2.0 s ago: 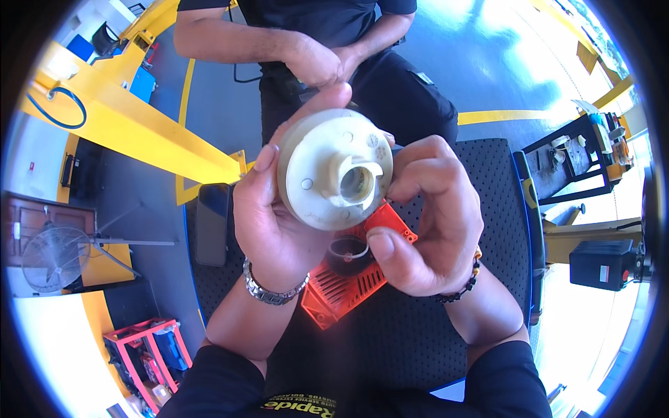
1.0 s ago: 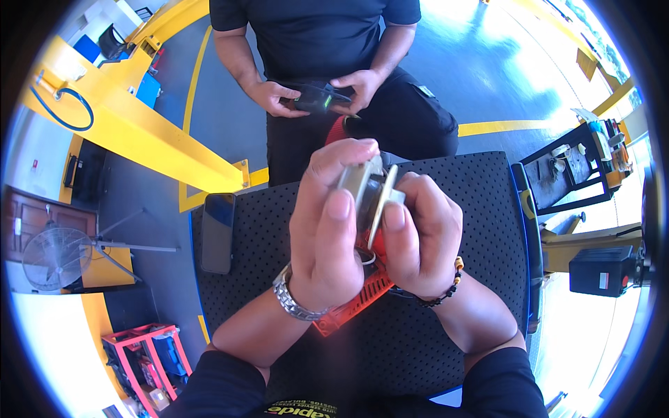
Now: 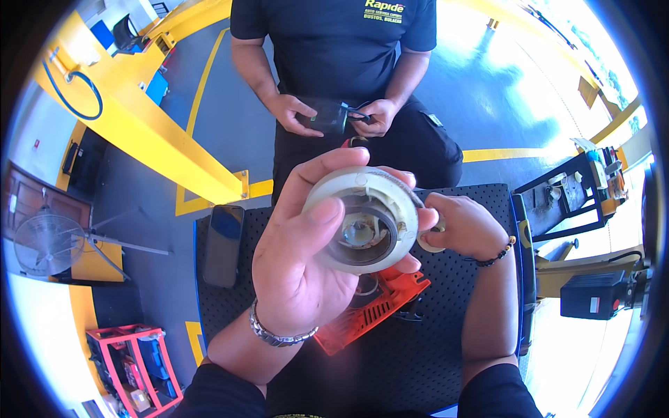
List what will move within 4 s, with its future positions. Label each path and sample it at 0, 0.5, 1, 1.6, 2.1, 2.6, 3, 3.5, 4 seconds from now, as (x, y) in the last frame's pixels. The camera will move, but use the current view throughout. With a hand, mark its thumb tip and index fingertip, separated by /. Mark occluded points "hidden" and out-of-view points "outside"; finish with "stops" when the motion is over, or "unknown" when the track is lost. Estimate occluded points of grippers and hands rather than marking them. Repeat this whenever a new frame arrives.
white starter pulley with coil spring: (361, 219) (365, 227) (373, 238) (393, 245) (391, 226) (393, 228) (382, 226) (388, 236) (383, 228)
left hand: (312, 200)/(363, 143) (341, 231)/(373, 159) (379, 265)/(386, 179) (335, 230)/(383, 167) (328, 211)/(372, 157) (313, 196)/(388, 156) (325, 207)/(365, 164) (326, 229)/(358, 170) (326, 211)/(362, 163)
right hand: (429, 238)/(432, 215) (432, 199)/(436, 181) (453, 262)/(449, 223) (419, 297)/(452, 184) (392, 284)/(421, 161) (380, 289)/(421, 174) (376, 280)/(433, 214) (383, 277)/(439, 246) (377, 281)/(441, 230)

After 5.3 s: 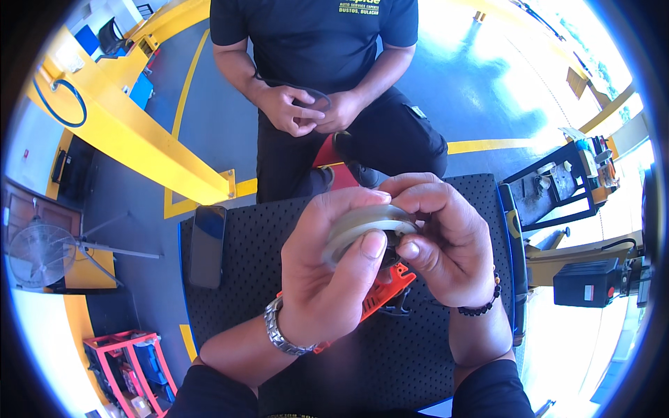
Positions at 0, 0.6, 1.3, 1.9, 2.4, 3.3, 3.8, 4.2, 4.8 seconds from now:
white starter pulley with coil spring: (371, 232) (368, 225) (362, 216) (281, 192) (308, 203) (439, 342) (395, 412) (365, 410) (427, 269)
cream plastic ratchet disc: hidden (418, 228) (418, 228) (418, 228) (418, 228) outside outside outside (462, 358)
orange starter housing: (374, 293) (374, 293) (374, 293) (374, 293) (374, 293) (404, 402) outside outside (425, 335)
left hand: (370, 240)/(376, 198) (334, 180)/(369, 171) (321, 168)/(349, 154) (262, 157)/(283, 114) (338, 204)/(327, 146) (458, 352)/(462, 319) (418, 415)/(411, 395) (391, 417)/(381, 389) (446, 266)/(437, 253)
right hand: (393, 246)/(398, 211) (362, 287)/(403, 207) (354, 269)/(385, 161) (444, 194)/(452, 192) (415, 237)/(432, 196) outside/(427, 391) outside outside (448, 357)/(476, 341)

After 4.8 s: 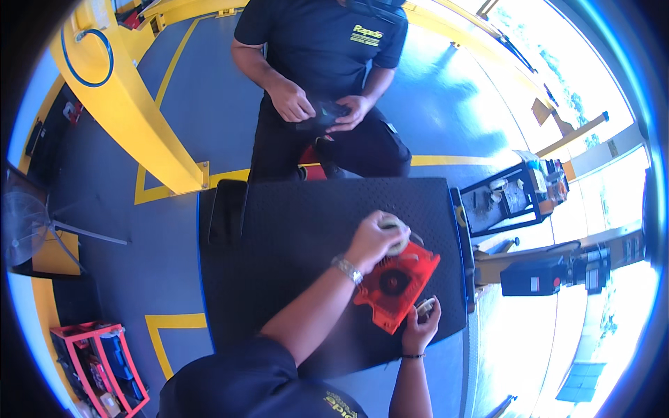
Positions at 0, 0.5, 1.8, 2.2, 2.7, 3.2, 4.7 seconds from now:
white starter pulley with coil spring: (393, 234) (404, 244) (396, 245) (397, 244) (398, 246) (400, 245) (411, 256)
cream plastic ratchet disc: (425, 308) (431, 310) (424, 310) (424, 309) (424, 311) (422, 311) (436, 318)
orange starter housing: (395, 283) (396, 289) (389, 288) (393, 288) (395, 290) (394, 290) (398, 301)
left hand: (407, 230)/(400, 224) (419, 246)/(406, 237) (412, 248)/(400, 234) (412, 247)/(401, 235) (414, 248)/(400, 236) (415, 248)/(403, 237) (426, 260)/(415, 248)
right hand: (413, 312)/(434, 302) (427, 320)/(440, 305) (411, 315)/(434, 303) (408, 314)/(434, 303) (409, 316)/(435, 304) (409, 315)/(432, 304) (442, 328)/(442, 310)

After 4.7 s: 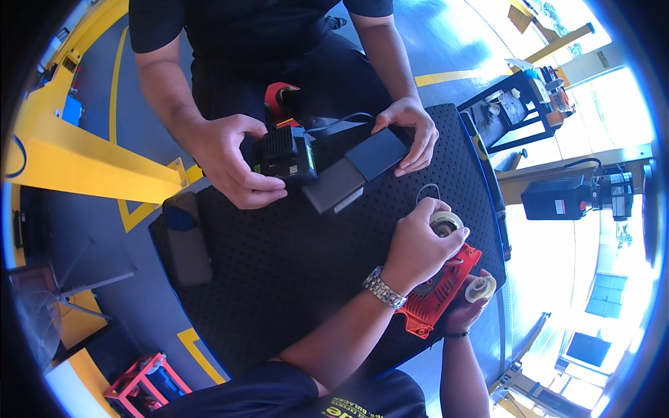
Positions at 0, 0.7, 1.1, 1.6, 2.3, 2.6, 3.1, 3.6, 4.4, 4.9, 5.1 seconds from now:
white starter pulley with coil spring: (445, 227) (443, 227) (446, 229) (447, 225) (454, 236) (452, 237) (452, 237) (450, 238) (453, 234) stops
cream plastic ratchet disc: (480, 288) (476, 288) (480, 286) (477, 283) (475, 287) (473, 289) (479, 276) (496, 272) (491, 267) stops
right hand: (488, 300)/(482, 270) (489, 301)/(472, 270) (498, 293)/(476, 267) (489, 290)/(474, 264) (486, 302)/(470, 270) (482, 303)/(471, 270) (470, 284)/(484, 265) (498, 282)/(506, 259) (498, 277)/(498, 253) stops

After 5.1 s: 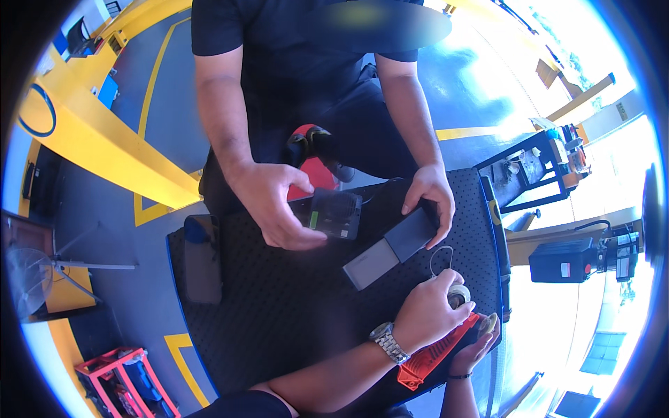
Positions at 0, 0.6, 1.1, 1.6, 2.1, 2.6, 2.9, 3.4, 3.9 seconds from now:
cream plastic ratchet disc: (488, 325) (487, 319) (474, 318) stops
right hand: (492, 336)/(493, 315) (483, 324)/(493, 312) (503, 281)/(508, 264) (430, 242)/(429, 216) (417, 253)/(416, 204) (420, 255)/(436, 222) (421, 255)/(431, 220) (441, 263)/(452, 195) (521, 318)/(516, 305)

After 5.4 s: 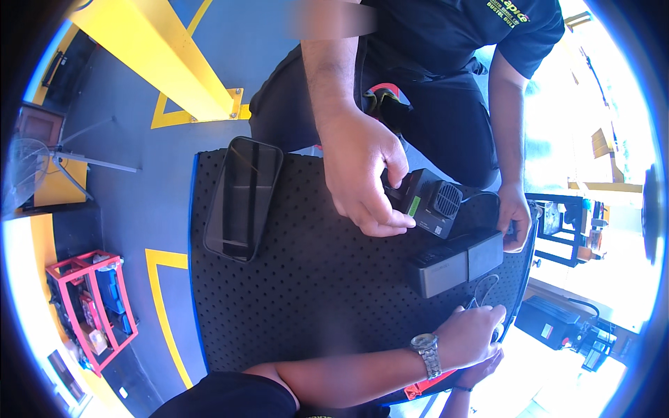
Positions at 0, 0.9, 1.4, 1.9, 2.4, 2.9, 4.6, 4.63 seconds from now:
white starter pulley with coil spring: (497, 331) (494, 330) (483, 310) (478, 315) (483, 317) (486, 327) (487, 309) (489, 311)
orange starter housing: (426, 382) (429, 381) (451, 361) (443, 360) (443, 364) (439, 369) (452, 360) (452, 363)
left hand: (495, 343)/(495, 322) (495, 343)/(495, 320) (496, 323)/(491, 302) (490, 329)/(485, 307) (491, 331)/(487, 308) (489, 342)/(490, 318) (503, 300)/(507, 284) (505, 303)/(509, 287)
right hand: (496, 349)/(490, 347) (495, 350)/(489, 347) (490, 350)/(490, 343) (454, 345)/(486, 335) (461, 346)/(487, 335) (460, 345)/(489, 334) (470, 339)/(498, 331) (470, 339)/(498, 331)

